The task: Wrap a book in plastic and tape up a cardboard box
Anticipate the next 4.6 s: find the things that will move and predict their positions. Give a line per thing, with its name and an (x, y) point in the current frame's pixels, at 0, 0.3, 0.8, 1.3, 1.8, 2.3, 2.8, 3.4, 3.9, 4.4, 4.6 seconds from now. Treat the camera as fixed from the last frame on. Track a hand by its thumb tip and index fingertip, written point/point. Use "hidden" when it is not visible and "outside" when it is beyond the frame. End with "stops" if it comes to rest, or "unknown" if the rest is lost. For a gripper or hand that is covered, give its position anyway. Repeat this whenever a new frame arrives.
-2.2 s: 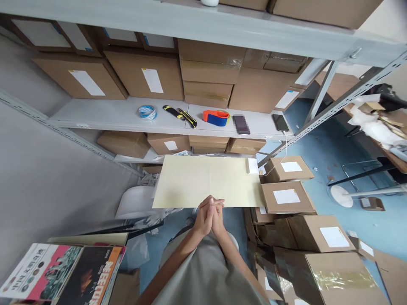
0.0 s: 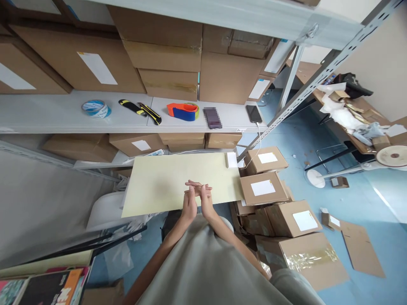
black and orange book: (51, 289) (51, 289) (51, 289) (51, 289) outside (60, 299) (68, 228) (165, 174) (182, 165) (178, 167) (171, 164)
left hand: (193, 187)/(209, 197) (200, 196)/(205, 201) (159, 200)/(180, 212) outside/(67, 289) outside outside (33, 266)/(60, 251) (150, 185)/(153, 182) (174, 178)/(172, 170) (160, 174)/(165, 175) (169, 177)/(172, 176)
right hand: (203, 185)/(187, 195) (209, 183)/(190, 195) (174, 208)/(167, 207) (44, 287)/outside (40, 300)/(56, 276) (41, 295)/(51, 284) (36, 274)/(65, 253) (179, 184)/(182, 181) (174, 170)/(177, 170) (185, 169)/(187, 166) (175, 172)/(180, 163)

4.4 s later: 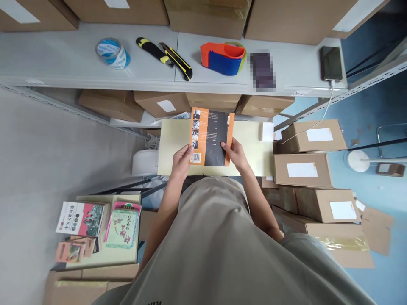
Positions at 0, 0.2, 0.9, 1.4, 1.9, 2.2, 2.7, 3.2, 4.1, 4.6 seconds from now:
black and orange book: (211, 137) (204, 134) (206, 143) (210, 147) (200, 141) (215, 148) (208, 160) (200, 155) (182, 138) (174, 133)
left hand: (195, 146)/(198, 146) (205, 151)/(206, 148) (198, 151)/(198, 147) (201, 155)/(197, 146) (206, 158)/(204, 152) (195, 151)/(190, 142) (189, 157)/(187, 160) (185, 161)/(186, 158) (173, 151)/(170, 146) (162, 143)/(161, 142)
right hand: (223, 142)/(222, 137) (212, 145)/(215, 133) (222, 145)/(220, 140) (219, 149)/(216, 149) (206, 155)/(208, 146) (224, 154)/(221, 152) (220, 158)/(218, 151) (224, 155)/(219, 154) (191, 143)/(194, 141) unknown

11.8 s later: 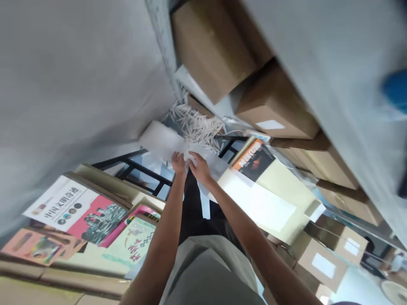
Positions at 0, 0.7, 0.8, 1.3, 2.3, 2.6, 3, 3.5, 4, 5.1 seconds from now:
black and orange book: (254, 159) (254, 159) (256, 164) (255, 162) (255, 162) (255, 162) (255, 162) (287, 195) (281, 215) (282, 216)
translucent white plastic wrap sheet: (238, 188) (277, 212) (270, 211) (278, 216) (267, 214) (273, 219) (283, 225) stops
left hand: (187, 154)/(185, 149) (256, 174)/(254, 161) (260, 185)/(262, 174) (244, 192)/(240, 186) (242, 203)/(242, 194) (241, 185)/(240, 182) (245, 166)/(243, 163) (282, 204)/(277, 197) (272, 220)/(271, 219) (285, 223)/(281, 221)
right hand: (187, 159)/(186, 150) (261, 204)/(265, 190) (267, 211)/(275, 198) (293, 222)/(288, 220) (294, 229)/(292, 223) (254, 208)/(252, 193) (249, 203)/(248, 186) (305, 214)/(281, 200) (288, 225)/(284, 223) (287, 226)/(283, 222)

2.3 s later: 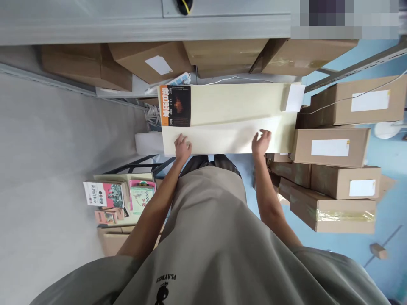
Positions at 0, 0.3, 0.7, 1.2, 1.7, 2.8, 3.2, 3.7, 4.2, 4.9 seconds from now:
black and orange book: (176, 105) (176, 105) (176, 106) (204, 110) (249, 131) (246, 131) (244, 132) (244, 132) (242, 129) (217, 136)
translucent white plastic wrap sheet: (219, 138) (213, 138) (224, 137) (224, 137) (224, 137) (220, 137) (216, 136) (211, 137) (214, 139) (196, 136)
left hand: (191, 145)/(189, 138) (177, 132)/(179, 129) (167, 115)/(166, 114) (191, 120)/(192, 119) (240, 141)/(238, 141) (249, 135)/(247, 136) (251, 135)/(250, 136) (237, 140)/(233, 133) (251, 145)/(247, 135) (208, 144)/(205, 142)
right hand: (258, 134)/(259, 131) (190, 140)/(186, 131) (191, 141)/(186, 128) (226, 112)/(213, 118) (260, 135)/(260, 137) (255, 136)/(252, 136) (262, 137)/(260, 133) (255, 137)/(259, 135) (246, 139)/(249, 135) (208, 125)/(205, 122)

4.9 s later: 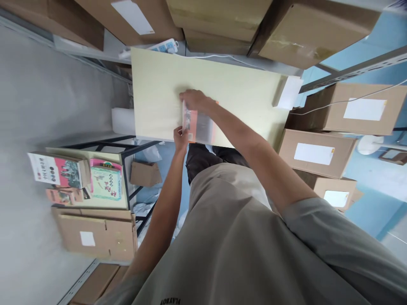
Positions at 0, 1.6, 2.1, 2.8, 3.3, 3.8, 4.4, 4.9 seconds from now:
black and orange book: (198, 123) (23, 30) (222, 23) (240, 116) (211, 113) (200, 112) (188, 119) (212, 116)
translucent white plastic wrap sheet: (172, 119) (87, 92) (179, 65) (200, 122) (179, 117) (157, 117) (143, 122) (173, 118)
black and yellow utility knife: outside outside outside outside outside outside outside (218, 123)
left hand: (186, 131)/(184, 128) (36, 76)/(44, 91) (157, 71)/(156, 70) (228, 127)/(230, 122) (198, 121)/(200, 123) (190, 111)/(194, 113) (132, 36)/(141, 37) (199, 126)/(198, 124)
right hand: (189, 108)/(186, 104) (28, 74)/(22, 72) (196, 19)/(195, 61) (241, 124)/(241, 122) (208, 130)/(214, 116) (201, 106)/(201, 100) outside (212, 130)/(219, 120)

